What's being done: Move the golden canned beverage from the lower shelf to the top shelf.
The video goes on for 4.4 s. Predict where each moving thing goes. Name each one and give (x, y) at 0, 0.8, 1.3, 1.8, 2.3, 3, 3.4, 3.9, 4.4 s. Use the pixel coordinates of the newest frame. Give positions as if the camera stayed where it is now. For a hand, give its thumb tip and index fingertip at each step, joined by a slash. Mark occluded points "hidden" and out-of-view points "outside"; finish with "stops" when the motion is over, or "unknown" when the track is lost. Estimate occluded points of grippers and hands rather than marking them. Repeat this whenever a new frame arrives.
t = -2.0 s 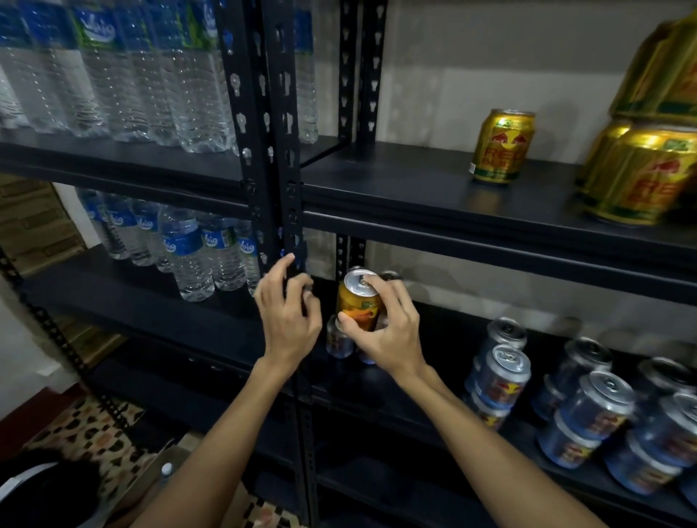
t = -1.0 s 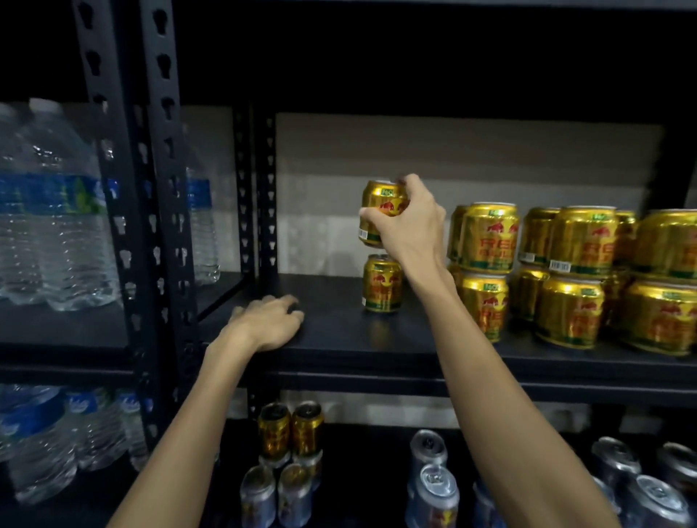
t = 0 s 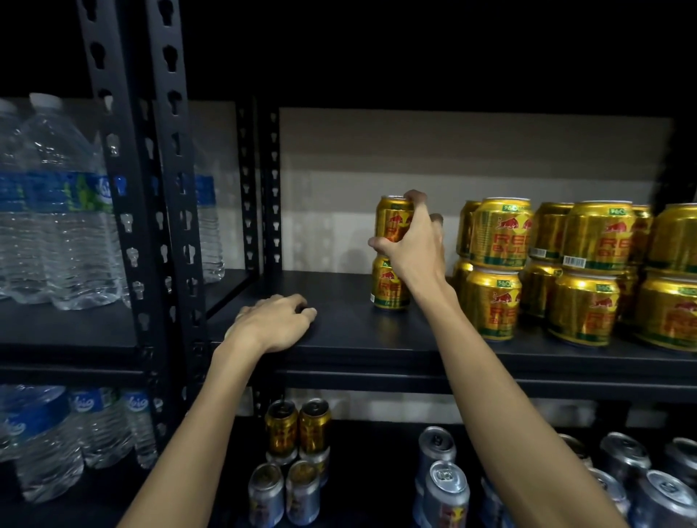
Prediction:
gold Red Bull can: (315, 425) (315, 425) (315, 425) (315, 425) (313, 426) (325, 417) (335, 451) (400, 313) (401, 299)
left hand: (313, 304)/(308, 301) (317, 305)/(309, 300) (288, 315)/(295, 310) (247, 458)/(252, 430) (238, 453)/(248, 455) (237, 454)/(246, 459) (244, 448)/(262, 433) (308, 306)/(314, 286) (306, 309)/(308, 298)
right hand: (374, 236)/(408, 195) (372, 241)/(420, 186) (370, 289)/(395, 247) (320, 437)/(314, 421) (305, 453)/(312, 405) (315, 431)/(323, 398) (325, 478)/(327, 423) (391, 327)/(397, 271) (389, 310)/(404, 255)

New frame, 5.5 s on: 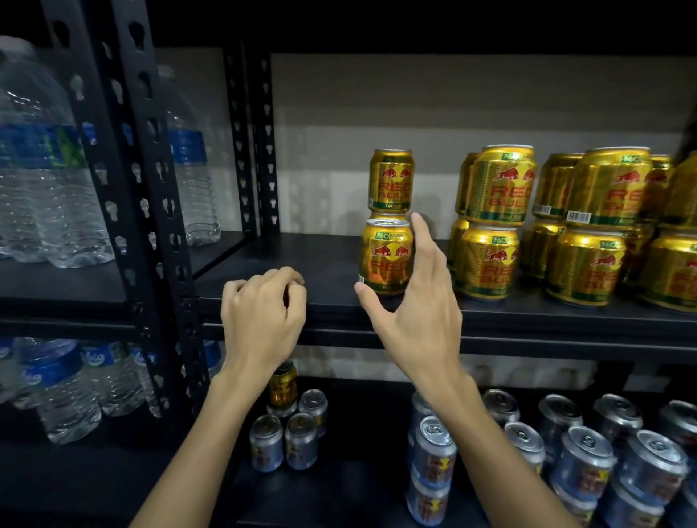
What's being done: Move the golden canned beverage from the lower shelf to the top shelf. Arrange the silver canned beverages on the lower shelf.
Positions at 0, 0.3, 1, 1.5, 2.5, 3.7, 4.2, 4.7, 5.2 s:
gold Red Bull can: (282, 384) (282, 384) (279, 382) (279, 382) (336, 343) (392, 184) stops
left hand: (289, 281)/(301, 286) (265, 342)/(261, 309) (222, 382)/(235, 363) (219, 379)/(237, 367) (243, 276)/(238, 252) (298, 251)/(298, 252) (300, 255)/(300, 261) (261, 351)/(262, 320) (216, 422)/(217, 380)
right hand: (360, 284)/(421, 215) (338, 359)/(382, 316) (267, 403)/(282, 356) (268, 400)/(279, 361) (313, 383)/(335, 291) (372, 196)/(412, 131) (367, 219)/(430, 146) (308, 380)/(314, 349) (299, 448)/(305, 414)

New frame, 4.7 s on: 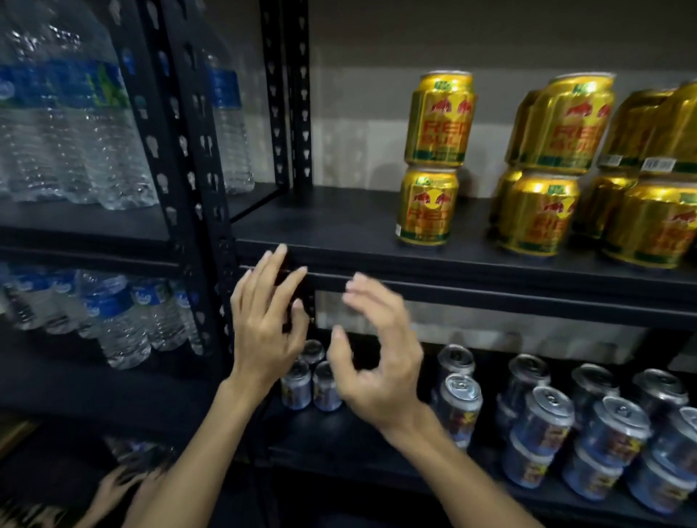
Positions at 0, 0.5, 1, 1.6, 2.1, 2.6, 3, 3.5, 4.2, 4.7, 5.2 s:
silver and blue can: (326, 386) (326, 386) (326, 386) (331, 385) (361, 389) (368, 389) (372, 390) (369, 398) stops
silver and blue can: (340, 360) (340, 360) (340, 360) (340, 360) (340, 360) (340, 360) (340, 360) (338, 362) (337, 359) (371, 354) (376, 361)
left hand: (295, 295)/(297, 264) (252, 359)/(253, 321) (245, 360)/(256, 326) (244, 360)/(258, 331) (254, 359)/(258, 334) (250, 356)/(258, 335) (249, 358)/(257, 336) (247, 354)/(258, 331) (266, 399)/(221, 374) (253, 412)/(219, 378) (255, 414)/(218, 378)
right hand: (342, 322)/(349, 291) (327, 390)/(333, 361) (352, 374)/(344, 348) (322, 399)/(332, 369) (350, 405)/(363, 372) (361, 407)/(371, 375) (358, 406)/(372, 372) (339, 371)/(336, 340) (335, 363)/(332, 337) (373, 367)/(366, 336) (376, 374)/(373, 343)

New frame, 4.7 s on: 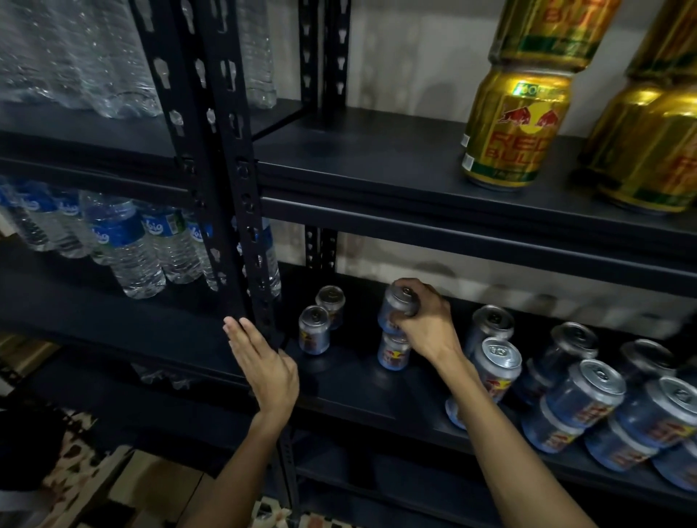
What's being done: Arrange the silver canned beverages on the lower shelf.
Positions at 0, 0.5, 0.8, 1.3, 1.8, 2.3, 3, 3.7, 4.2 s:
silver and blue can: (314, 330) (314, 330) (314, 330) (314, 330) (314, 330) (311, 329) (370, 372) (393, 382) (394, 384)
right hand: (399, 322)/(394, 289) (402, 329)/(401, 296) (402, 330)/(402, 297) (402, 328)/(402, 295) (356, 327)/(356, 304) (307, 348)/(316, 310) (358, 387)/(369, 356) (381, 401)/(390, 362) (351, 377)/(354, 350)

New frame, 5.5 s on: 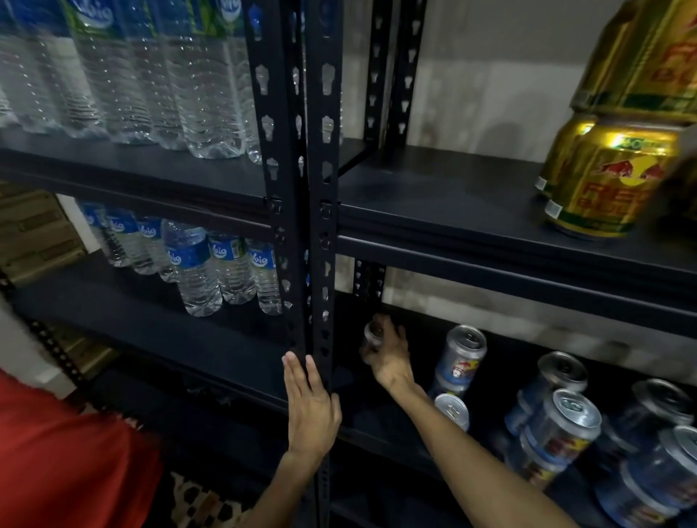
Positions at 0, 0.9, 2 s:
silver and blue can: (374, 337) (463, 397) (459, 392)
right hand: (368, 353)/(376, 317) (449, 415)/(460, 371) (444, 407)/(456, 365)

